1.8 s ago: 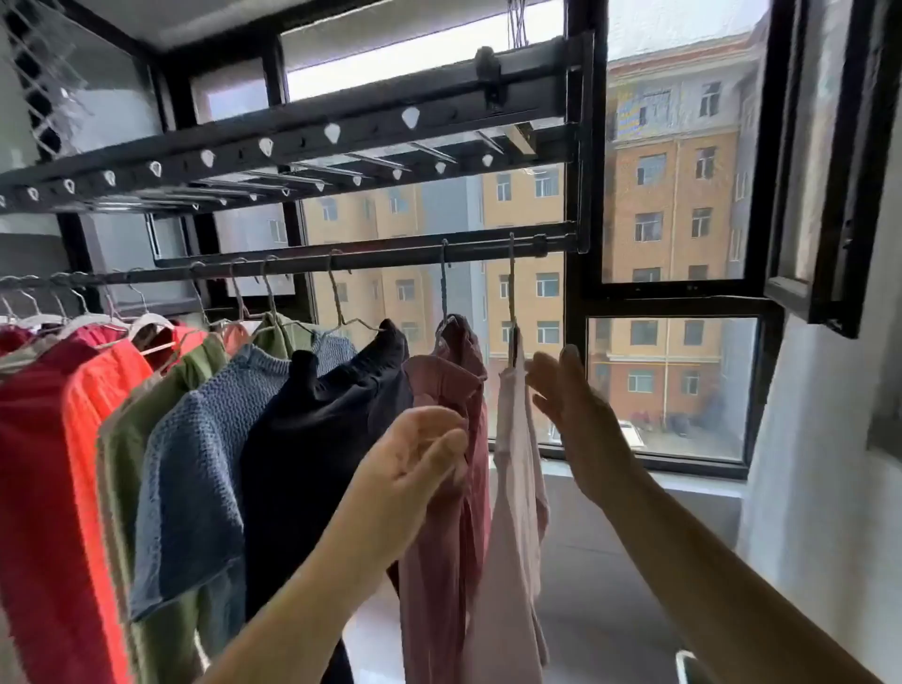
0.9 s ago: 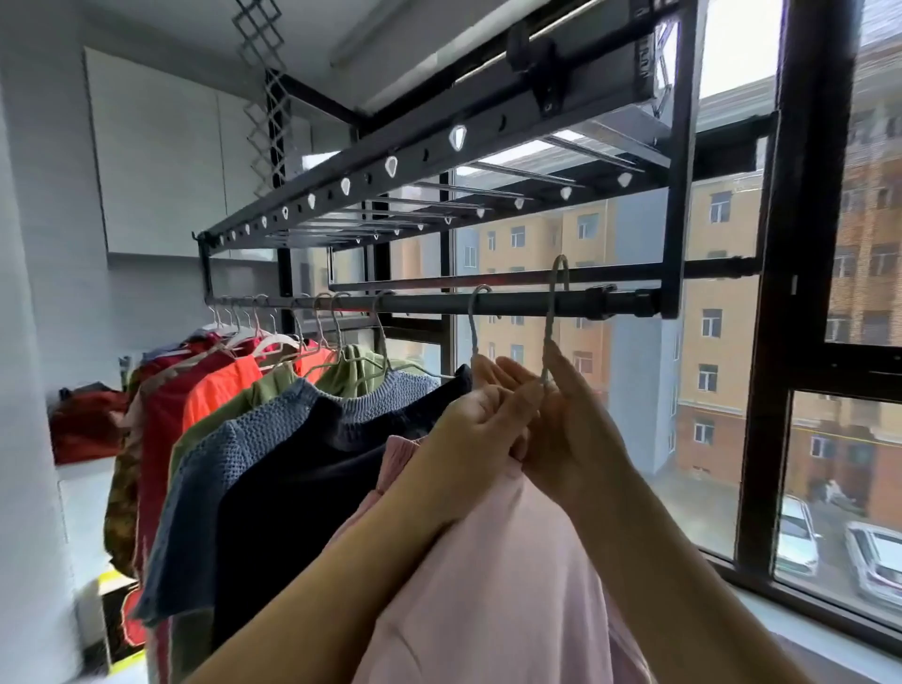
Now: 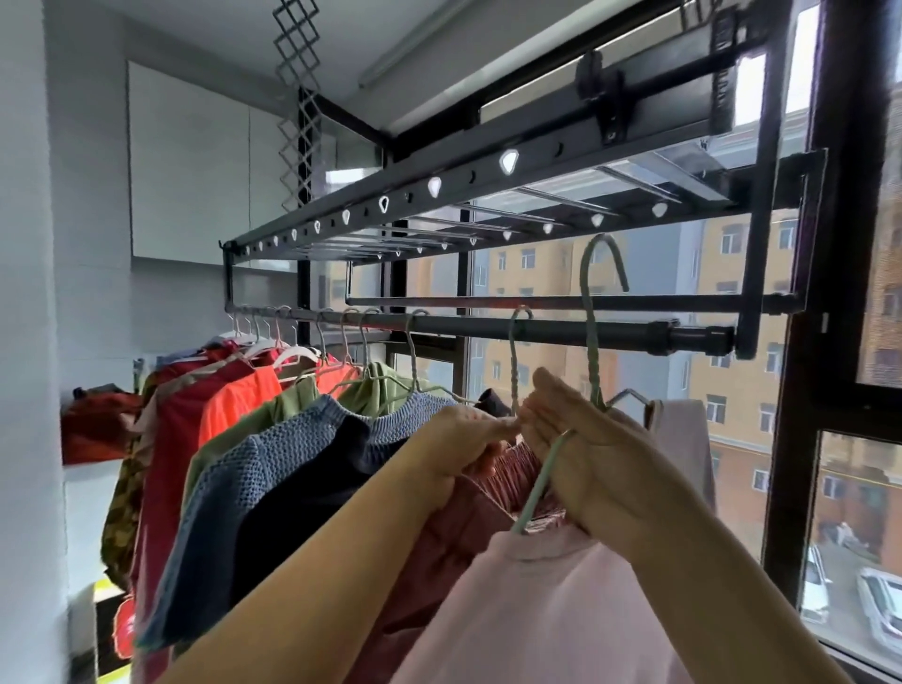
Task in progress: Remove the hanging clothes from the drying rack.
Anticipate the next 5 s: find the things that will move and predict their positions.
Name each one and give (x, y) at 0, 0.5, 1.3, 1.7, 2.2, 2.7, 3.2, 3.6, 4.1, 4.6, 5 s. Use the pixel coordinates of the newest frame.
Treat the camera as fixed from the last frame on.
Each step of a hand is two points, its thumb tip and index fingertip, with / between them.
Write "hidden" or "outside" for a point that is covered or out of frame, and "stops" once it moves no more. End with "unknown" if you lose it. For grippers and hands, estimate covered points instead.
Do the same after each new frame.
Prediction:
pale pink top on hanger: (550, 613) (453, 660) (345, 674) (414, 582) (370, 537) (317, 558) (389, 473) (405, 460) (354, 481) (312, 490) (339, 458)
maroon trousers on hanger: (444, 564) (378, 585) (300, 617) (362, 551) (299, 536) (254, 557) (290, 519) (298, 498) (244, 509) (210, 513) (239, 494)
black top on hanger: (303, 515) (303, 515) (303, 515) (339, 527) (281, 545) (217, 583) (238, 523) (249, 507) (273, 493) (216, 512) (220, 498)
blue knit sweater on hanger: (211, 515) (211, 515) (211, 515) (211, 515) (211, 515) (211, 515) (331, 462) (323, 431) (294, 481) (263, 476) (237, 469)
olive green garment on hanger: (254, 423) (254, 423) (254, 423) (254, 423) (254, 423) (254, 423) (254, 423) (254, 423) (254, 423) (254, 423) (298, 430)
left hand: (526, 417)/(510, 444) (461, 408)/(469, 478) (315, 468)/(317, 463) (410, 398)/(400, 409) (366, 409)/(380, 437) (298, 432)/(342, 459) (336, 397)/(324, 393) (331, 349)/(338, 361) (311, 436)/(325, 455) (278, 423)/(294, 440) (308, 367)/(308, 358)
right hand: (570, 410)/(537, 415) (439, 441)/(396, 448) (338, 529)/(331, 505) (402, 477)/(393, 459) (342, 437)/(336, 436) (296, 456)/(313, 441) (304, 465)/(329, 424) (323, 438)/(349, 404) (289, 436)/(292, 428) (262, 440)/(278, 431) (288, 428)/(295, 423)

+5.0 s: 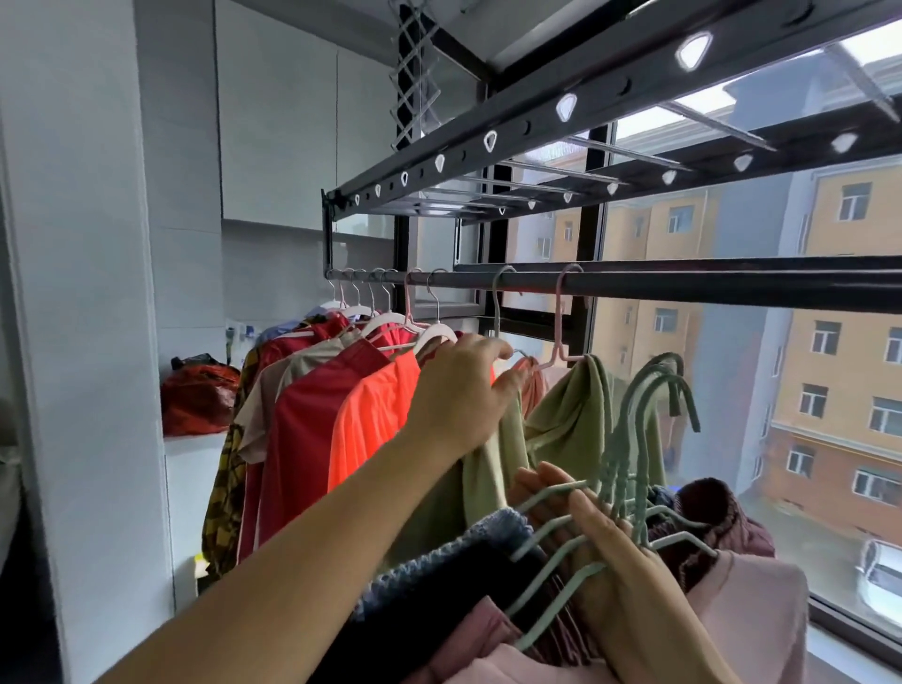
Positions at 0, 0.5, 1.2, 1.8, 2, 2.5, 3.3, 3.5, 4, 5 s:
pale pink top on hanger: (747, 621) (721, 540) (600, 498) (625, 508) (634, 504) (593, 507) (465, 502) (492, 507) (475, 428) (431, 412)
maroon trousers on hanger: (472, 642) (499, 585) (424, 533) (450, 532) (459, 534) (419, 552) (339, 560) (485, 455) (469, 396) (353, 453)
black top on hanger: (416, 621) (457, 568) (403, 524) (429, 518) (435, 518) (400, 538) (326, 549) (364, 542) (387, 463) (346, 441)
blue knit sweater on hanger: (437, 557) (433, 541) (407, 532) (389, 525) (390, 526) (402, 514) (295, 546) (350, 532) (371, 452) (335, 435)
olive green garment on hanger: (493, 465) (478, 436) (448, 469) (417, 502) (423, 503) (383, 517) (322, 538) (346, 537) (368, 468) (331, 455)
peach garment on hanger: (533, 384) (533, 384) (533, 384) (429, 449) (428, 447) (444, 425) (285, 491) (255, 503) (301, 404) (304, 424)
neon orange top on hanger: (374, 423) (374, 423) (374, 423) (374, 423) (374, 423) (374, 423) (374, 423) (374, 423) (375, 428) (419, 361)
left hand: (524, 364)/(512, 346) (504, 329)/(506, 341) (483, 421)/(497, 447) (489, 373)/(487, 378) (467, 346)/(476, 357) (471, 449)/(481, 460) (401, 444)/(410, 474) (388, 381)/(387, 418) (400, 334)/(399, 333) (379, 373)/(382, 395)
right hand: (586, 518)/(528, 472) (581, 480)/(528, 434) (489, 467)/(469, 425) (499, 462)/(476, 443) (505, 466)/(485, 445) (474, 492)/(453, 455) (382, 472)/(382, 452) (424, 437)/(423, 439) (417, 423)/(418, 398) (394, 362)/(392, 362)

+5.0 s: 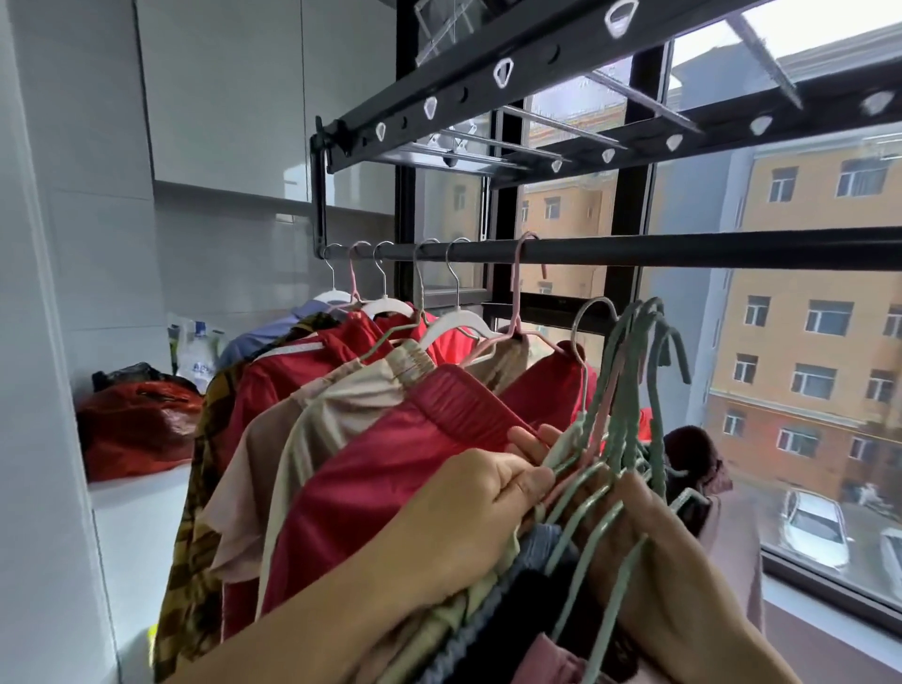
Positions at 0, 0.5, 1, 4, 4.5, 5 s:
pale pink top on hanger: (733, 564) (723, 544) (761, 540) (459, 423) (512, 438) (550, 449)
maroon trousers on hanger: (543, 663) (555, 627) (549, 611) (360, 475) (464, 425) (535, 392)
black top on hanger: (514, 628) (518, 601) (518, 579) (343, 463) (395, 483) (431, 496)
blue knit sweater on hanger: (486, 613) (484, 602) (486, 580) (322, 467) (380, 478) (420, 485)
olive green garment on hanger: (444, 621) (464, 582) (465, 562) (316, 453) (364, 473) (398, 486)
peach garment on hanger: (458, 655) (415, 609) (423, 578) (250, 450) hidden hidden
neon orange top on hanger: (641, 427) (436, 555) (431, 546) (289, 462) (338, 480) (371, 493)
crimson trousers on hanger: (395, 472) (408, 493) (427, 469) (306, 448) (338, 468) (360, 482)
beige trousers on hanger: (324, 437) (324, 437) hidden (302, 454) (323, 466) (339, 476)
dusty pink shirt on hanger: (251, 487) (251, 487) (251, 487) (251, 487) (330, 423) (334, 429)
left hand: (556, 456)/(550, 496) (505, 314)/(473, 320) (485, 316)/(496, 337) (405, 373)/(389, 410) (383, 325)/(373, 316) (386, 337)/(393, 335)
right hand: (600, 436)/(549, 419) (614, 460)/(573, 449) (581, 434)/(522, 446) (404, 384)/(381, 365) unknown

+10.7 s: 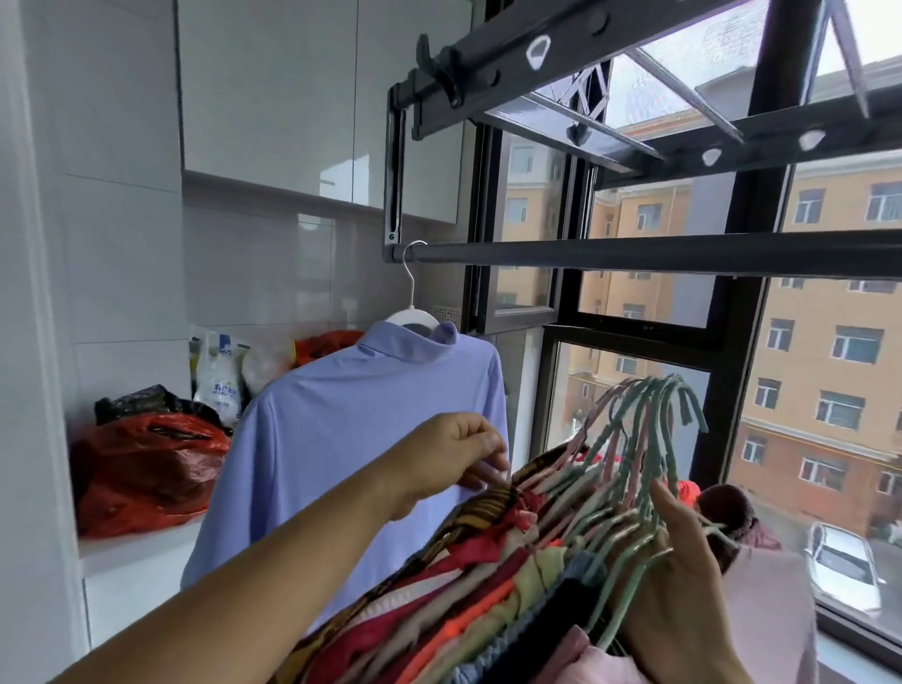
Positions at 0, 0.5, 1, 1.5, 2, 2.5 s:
lavender polo shirt: (366, 451) (361, 515) (349, 651) outside hidden hidden
white hanger with metal hook: (413, 316) (421, 369) (435, 472) outside hidden hidden

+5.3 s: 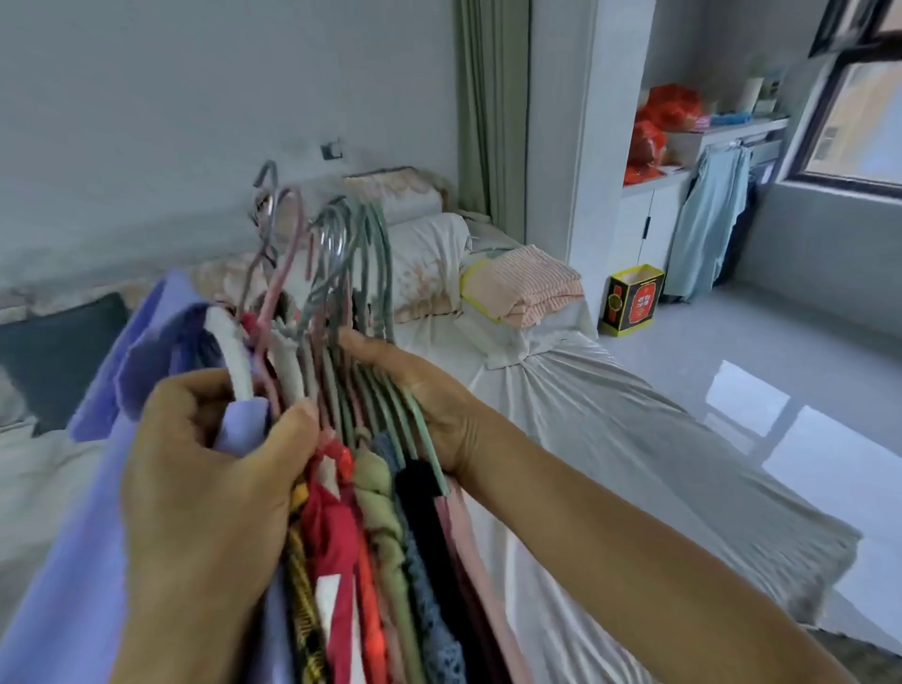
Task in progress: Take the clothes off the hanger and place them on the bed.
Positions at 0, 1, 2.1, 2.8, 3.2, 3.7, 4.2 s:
maroon trousers on hanger: (472, 613) (563, 404) hidden hidden hidden hidden hidden
blue knit sweater on hanger: (426, 592) (524, 401) hidden hidden hidden hidden hidden
olive green garment on hanger: (388, 550) (626, 527) hidden hidden (457, 336) stops
neon orange top on hanger: (369, 606) (536, 409) hidden hidden hidden hidden hidden
red jacket with white stripe on hanger: (335, 564) (579, 487) stops
yellow plaid shirt on hanger: (303, 592) (394, 448) stops
lavender polo shirt: (92, 550) (495, 472) (424, 423) (374, 346) (383, 315) (392, 301) (392, 291)
white hanger with metal hook: (230, 343) (564, 445) (502, 361) (428, 300) (424, 288) (425, 265) (423, 256)
left hand: (336, 389)/(274, 375) (548, 454)/(553, 457) (458, 348)/(441, 343) (397, 297)/(396, 302) (415, 280)/(418, 292) (424, 263)/(410, 260) (422, 256)/(421, 260)
right hand: (336, 346)/(306, 364) (623, 486)/(634, 489) (518, 396)/(561, 406) (433, 314)/(430, 320) (422, 296)/(417, 298) (439, 284)/(452, 295) (428, 268)/(436, 289)

